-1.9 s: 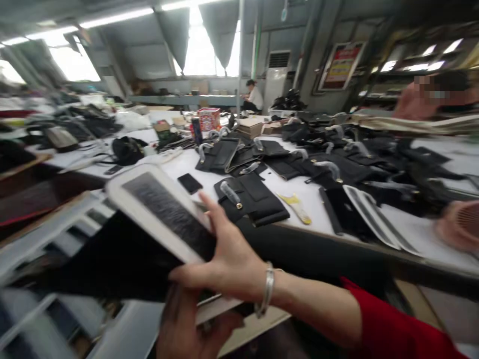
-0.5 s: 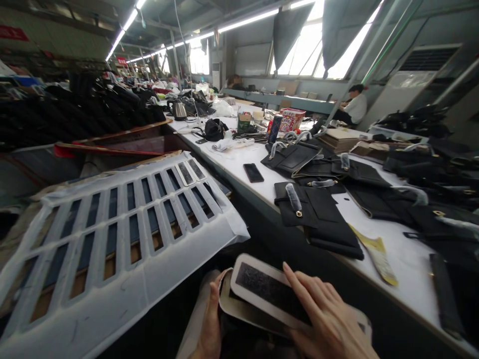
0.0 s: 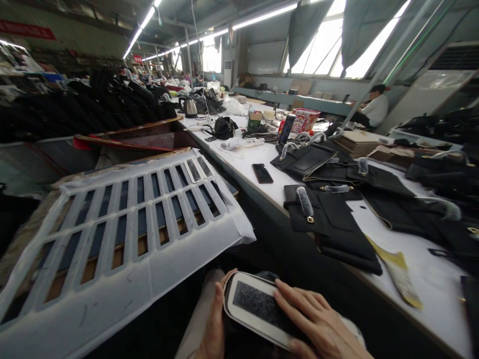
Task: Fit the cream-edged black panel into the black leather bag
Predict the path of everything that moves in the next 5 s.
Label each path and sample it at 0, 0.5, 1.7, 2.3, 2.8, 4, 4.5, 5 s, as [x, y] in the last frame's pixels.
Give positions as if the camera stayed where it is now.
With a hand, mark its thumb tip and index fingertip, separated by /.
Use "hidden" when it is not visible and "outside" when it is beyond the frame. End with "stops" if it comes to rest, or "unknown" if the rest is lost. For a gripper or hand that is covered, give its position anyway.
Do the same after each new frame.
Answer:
cream-edged black panel: [288, 317] [288, 314] [293, 319] [294, 320] [295, 320] [296, 319] [305, 312] [290, 305]
black leather bag: [258, 344] [249, 342] [244, 344] [248, 346] [249, 343] [261, 353] [306, 297] [293, 296]
left hand: [216, 281]/[233, 270] [215, 281]/[234, 271] [221, 277]/[237, 272] [222, 280]/[236, 271] [227, 280]/[238, 272] [231, 279]/[239, 268] unknown
right hand: [289, 339]/[273, 292] [276, 322]/[261, 297] [257, 322]/[238, 301] [258, 321]/[240, 300] [261, 322]/[241, 300] [256, 324]/[242, 302] [288, 317]/[288, 306] [338, 319]/[315, 319]

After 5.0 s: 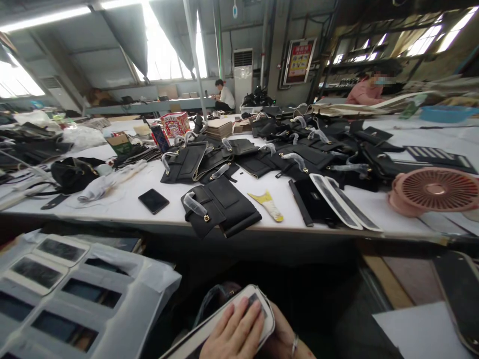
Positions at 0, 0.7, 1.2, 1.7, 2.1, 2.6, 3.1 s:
cream-edged black panel: [217, 329] [222, 325] [235, 341] [230, 333] [233, 331] [230, 334] [226, 343]
black leather bag: [217, 314] [222, 309] [265, 353] [263, 352] [264, 353] [260, 358] outside
left hand: [248, 335]/[263, 316] [261, 341]/[266, 314] [249, 293]/[264, 290] [249, 288]/[264, 292] [248, 289]/[263, 296] [248, 292]/[261, 302] [251, 307]/[254, 303]
right hand: [253, 288]/[245, 305] [256, 279]/[245, 300] [271, 305]/[263, 298] [260, 304]/[259, 299] [260, 306]/[258, 296] [262, 312]/[253, 300] [254, 315]/[252, 316]

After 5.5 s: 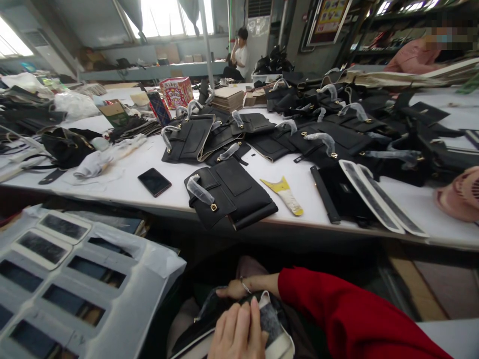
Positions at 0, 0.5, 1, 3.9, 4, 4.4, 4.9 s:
black leather bag: hidden [210, 322] [221, 333] outside outside outside [204, 343]

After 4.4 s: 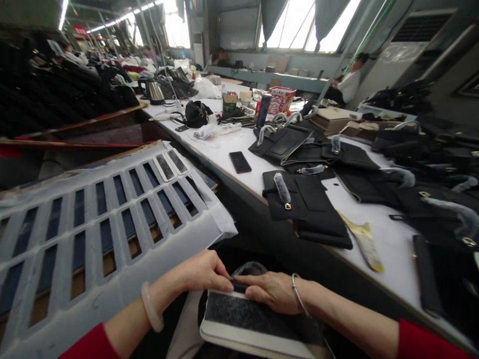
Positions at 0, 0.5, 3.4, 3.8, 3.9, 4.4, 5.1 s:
cream-edged black panel: [254, 321] [261, 315] [261, 308] [258, 314] [258, 315] [260, 320] [254, 314]
black leather bag: [254, 349] [259, 290] [285, 297] [278, 301] outside [265, 348] [253, 341]
left hand: [228, 289]/[231, 290] [227, 288]/[215, 286] [296, 331]/[294, 347] [299, 335]/[299, 351] [300, 336]/[300, 352] [286, 338]/[288, 353] [259, 334]/[264, 344]
right hand: [245, 293]/[234, 279] [282, 296]/[267, 285] unknown

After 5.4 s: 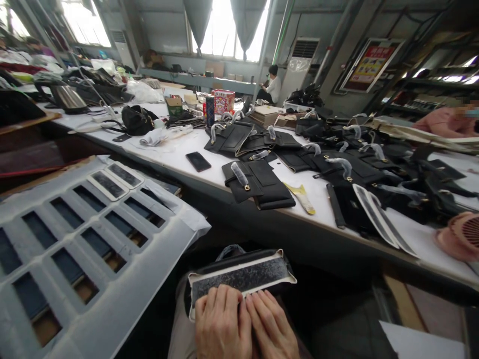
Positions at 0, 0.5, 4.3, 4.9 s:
cream-edged black panel: [239, 281] [240, 282] [270, 263] [261, 272]
black leather bag: [241, 304] [239, 308] [280, 270] [285, 297]
left hand: [236, 300]/[243, 308] [218, 309]/[222, 311] [289, 287]/[299, 289] [284, 283]/[302, 290]
right hand: [258, 331]/[247, 305] [240, 335]/[229, 314] unknown

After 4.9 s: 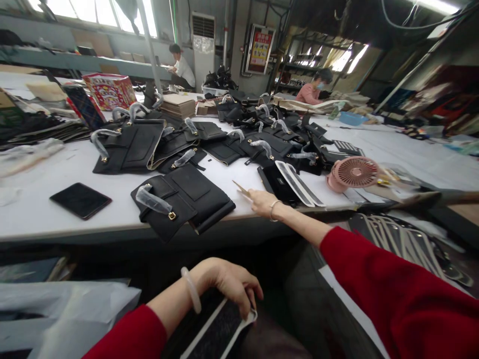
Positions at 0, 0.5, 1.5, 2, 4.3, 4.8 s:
cream-edged black panel: [217, 331] [221, 330] [222, 329] [223, 330] [220, 334] [218, 341]
black leather bag: [251, 344] [246, 345] [230, 339] [225, 339] [242, 340] [243, 346]
yellow plastic scraper: [245, 192] [278, 333] [259, 323] [250, 324] [235, 272] [229, 275]
left hand: [244, 334]/[265, 307] [249, 333]/[264, 288] [245, 320]/[261, 273] [246, 318]/[264, 271] [231, 286]/[243, 292] [229, 287]/[236, 302]
right hand: [248, 206]/[247, 199] [277, 329]/[284, 339] [261, 326]/[270, 339] [257, 325]/[266, 338] [221, 269]/[225, 298] [219, 284]/[224, 298]

